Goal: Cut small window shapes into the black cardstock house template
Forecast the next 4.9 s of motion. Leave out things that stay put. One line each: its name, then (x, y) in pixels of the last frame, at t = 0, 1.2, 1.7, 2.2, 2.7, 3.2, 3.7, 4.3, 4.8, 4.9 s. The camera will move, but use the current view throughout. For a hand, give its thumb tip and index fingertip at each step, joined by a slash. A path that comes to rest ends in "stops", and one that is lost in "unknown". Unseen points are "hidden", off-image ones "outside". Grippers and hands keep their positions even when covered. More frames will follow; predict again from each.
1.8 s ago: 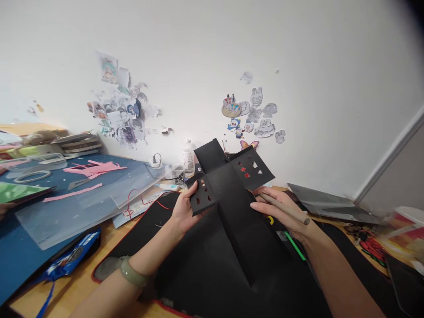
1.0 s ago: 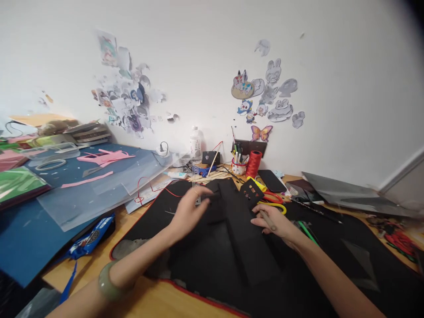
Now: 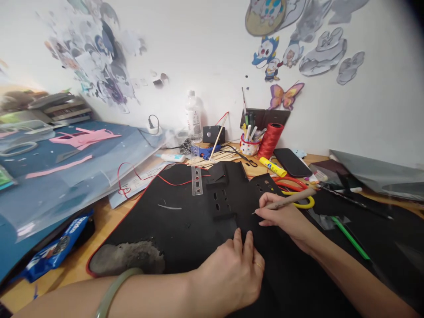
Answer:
black cardstock house template: (249, 212) (250, 212) (248, 213) (247, 214) (247, 214) (246, 214) (247, 214) (262, 223) stops
gray pen-style craft knife: (286, 201) (299, 224) (289, 215) (299, 222) (302, 223) (303, 223) (301, 221) (289, 227) (294, 234) (294, 234)
left hand: (256, 270)/(256, 249) (258, 280)/(262, 251) (258, 279)/(262, 252) (257, 278)/(262, 251) (258, 276)/(261, 250) (257, 277)/(262, 251) (257, 277)/(262, 251) (241, 271)/(248, 260) stops
right hand: (255, 209)/(264, 210) (262, 222)/(275, 229) (262, 223)/(272, 226) (265, 225)/(275, 227) (267, 226)/(277, 228) (268, 227)/(278, 229) (265, 225)/(278, 229) (258, 238)/(269, 241) (258, 237)/(271, 243) (258, 238)/(271, 244)

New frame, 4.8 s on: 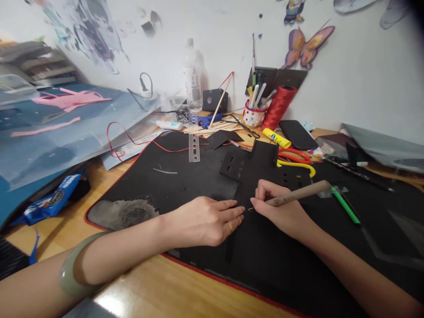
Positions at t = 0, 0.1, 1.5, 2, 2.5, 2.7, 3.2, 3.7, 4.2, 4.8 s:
black cardstock house template: (258, 185) (258, 185) (259, 186) (258, 185) (259, 185) (258, 185) (260, 194) (265, 195) (279, 209) (272, 214)
gray pen-style craft knife: (291, 196) (291, 197) (292, 199) (295, 198) (293, 197) (304, 185) (307, 176) (298, 181) (282, 187) (273, 197)
left hand: (233, 227)/(242, 219) (233, 227)/(243, 219) (234, 228)/(244, 220) (234, 227)/(244, 219) (234, 227)/(244, 219) (234, 228)/(243, 220) (206, 189)/(225, 200) (225, 204)/(234, 191) (221, 196)/(230, 189) (226, 204)/(230, 206)
right hand: (254, 199)/(266, 204) (254, 200)/(266, 205) (254, 202)/(267, 204) (257, 204)/(269, 205) (257, 205)/(270, 206) (259, 191)/(279, 197) (254, 185)/(268, 192) (248, 189)/(261, 192) (243, 195)/(254, 197) (238, 199)/(249, 203)

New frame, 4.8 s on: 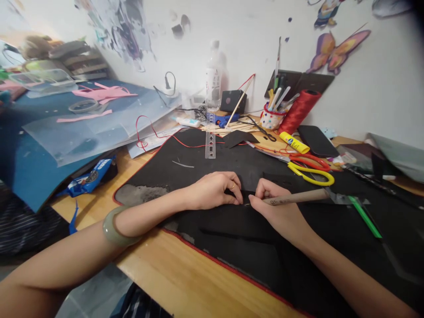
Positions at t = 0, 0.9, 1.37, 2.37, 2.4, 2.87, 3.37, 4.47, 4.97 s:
black cardstock house template: (286, 216) (285, 218) (285, 218) (290, 221) (290, 221) (292, 221) (292, 221) (367, 155) (320, 174)
gray pen-style craft knife: (290, 199) (290, 199) (289, 198) (293, 190) (293, 190) (288, 189) (291, 191) hidden hidden

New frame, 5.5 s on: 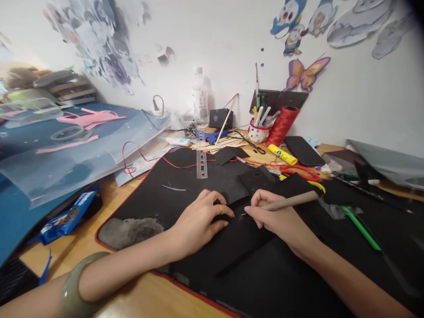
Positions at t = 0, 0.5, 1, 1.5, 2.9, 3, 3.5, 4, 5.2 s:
black cardstock house template: (277, 207) (270, 204) (265, 205) (266, 206) (266, 208) (267, 208) (267, 207) (266, 204) (273, 205)
gray pen-style craft knife: (282, 204) (280, 210) (289, 219) (291, 221) (286, 210) (288, 210) (287, 210) (286, 214) (285, 205)
left hand: (227, 220)/(236, 217) (227, 220)/(237, 217) (226, 218)/(236, 216) (226, 218)/(236, 215) (222, 216)/(241, 225) (222, 216)/(243, 223) (222, 217)/(241, 229) (227, 219)/(234, 222) (241, 221)/(235, 220)
right hand: (246, 207)/(255, 211) (245, 209)/(256, 216) (245, 212)/(258, 221) (244, 216)/(258, 222) (247, 207)/(260, 215) (247, 208)/(260, 216) (248, 208)/(261, 216) (244, 214)/(258, 220) (247, 204)/(257, 211)

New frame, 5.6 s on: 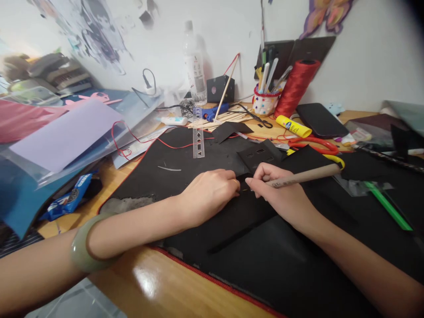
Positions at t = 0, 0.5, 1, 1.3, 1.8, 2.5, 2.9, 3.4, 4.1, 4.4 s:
black cardstock house template: (274, 181) (273, 181) (273, 180) (273, 180) (276, 182) (281, 193) (288, 198) (285, 198) stops
gray pen-style craft knife: (293, 178) (295, 178) (295, 180) (296, 179) (312, 174) (292, 186) (295, 186) (293, 185) (288, 182) (290, 182)
left hand: (237, 193)/(236, 194) (238, 189)/(238, 187) (238, 190)/(238, 187) (234, 184)/(238, 184) (240, 259)/(247, 236) (244, 255)/(247, 229) (244, 254)/(250, 227) (245, 258)/(251, 232) stops
right hand: (248, 180)/(259, 188) (249, 179)/(260, 188) (246, 181)/(260, 188) (247, 180)/(260, 188) (254, 176)/(267, 183) (245, 193)/(261, 200) (247, 192)/(261, 200) (244, 193)/(259, 200) (248, 197)/(257, 198) (248, 197)/(259, 198)

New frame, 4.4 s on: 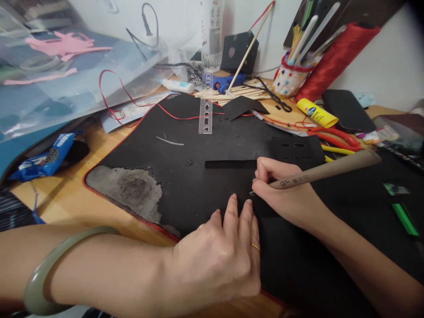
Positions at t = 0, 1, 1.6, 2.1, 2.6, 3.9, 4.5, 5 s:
black cardstock house template: (306, 188) (309, 189) (323, 240) (269, 236) (263, 240) (260, 239) stops
gray pen-style craft knife: (317, 173) (315, 173) hidden (304, 169) (293, 179) (297, 179) (300, 180) (301, 181)
left hand: (251, 243)/(257, 219) (252, 242)/(260, 217) (256, 243)/(265, 225) (224, 208)/(233, 201) (223, 206)/(230, 203) stops
right hand: (259, 183)/(274, 186) (260, 183)/(277, 187) (347, 151)/(403, 168) (252, 176)/(267, 180) (246, 179)/(261, 184) (247, 179)/(260, 185) (247, 181)/(261, 187) (248, 181)/(263, 189)

